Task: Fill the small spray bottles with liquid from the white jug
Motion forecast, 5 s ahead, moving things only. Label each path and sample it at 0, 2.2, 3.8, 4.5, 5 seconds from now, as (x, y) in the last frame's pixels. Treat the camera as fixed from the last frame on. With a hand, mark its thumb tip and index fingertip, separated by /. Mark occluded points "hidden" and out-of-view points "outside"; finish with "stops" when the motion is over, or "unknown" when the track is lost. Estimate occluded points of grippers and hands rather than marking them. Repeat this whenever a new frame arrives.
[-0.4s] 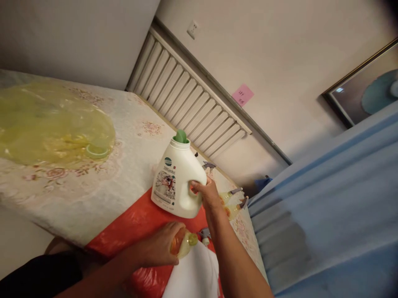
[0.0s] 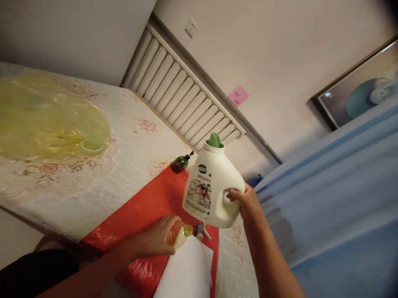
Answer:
white jug with green spout: (211, 185) (243, 281) (246, 281) stops
right hand: (227, 190)/(230, 189) (246, 260)/(236, 240) (245, 254)/(236, 236) stops

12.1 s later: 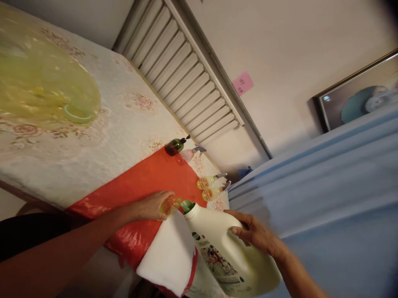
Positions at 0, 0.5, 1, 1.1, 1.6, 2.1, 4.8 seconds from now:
white jug with green spout: (229, 250) (230, 250) (230, 250) (230, 250) (230, 250) (225, 251) (171, 167)
right hand: (230, 228)/(223, 214) (230, 228)/(224, 214) (230, 227)/(224, 213) (230, 228)/(223, 213) (230, 228)/(223, 213) (228, 229)/(222, 215) (187, 180)/(188, 173)

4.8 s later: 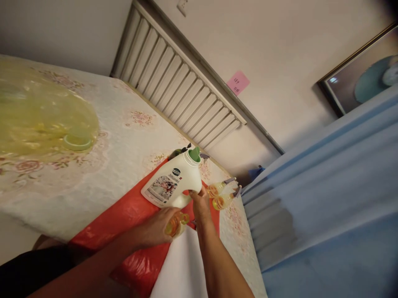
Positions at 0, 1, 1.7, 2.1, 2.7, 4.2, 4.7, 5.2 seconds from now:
grey trigger spray head with tube: (192, 223) (201, 223) (202, 222) (206, 222) (214, 223) (221, 218) (199, 214) (197, 213)
right hand: (192, 194)/(193, 186) (200, 228)/(199, 229) (200, 227)/(200, 230) unknown

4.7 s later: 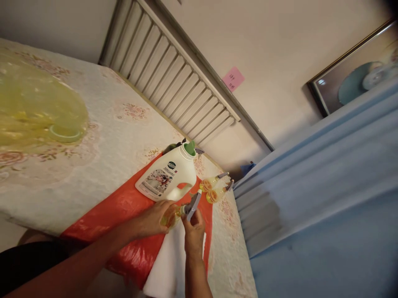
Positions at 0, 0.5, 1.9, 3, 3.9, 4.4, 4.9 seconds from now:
right hand: (183, 213)/(184, 207) (182, 212)/(183, 205) (181, 214)/(180, 209) (179, 212)/(182, 211) (177, 215)/(181, 213) (178, 219)/(181, 215) (175, 217)/(182, 216)

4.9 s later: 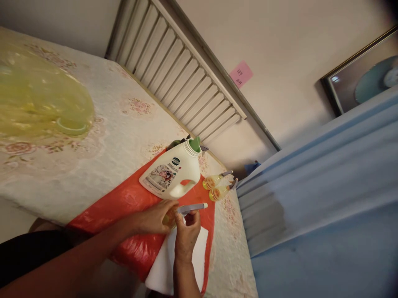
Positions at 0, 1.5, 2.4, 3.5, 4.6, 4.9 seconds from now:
clear yellow spray bottle: (170, 217) (171, 215) hidden (200, 263) outside (225, 292)
grey trigger spray head with tube: (192, 209) (191, 208) (195, 207) (236, 232) (265, 264) (262, 260)
left hand: (170, 230)/(181, 205) (180, 217)/(184, 210) unknown
right hand: (178, 213)/(185, 213) (179, 213)/(184, 212) (185, 211)/(186, 211) (232, 238)/(224, 231) (262, 279)/(253, 271) (257, 268)/(248, 256)

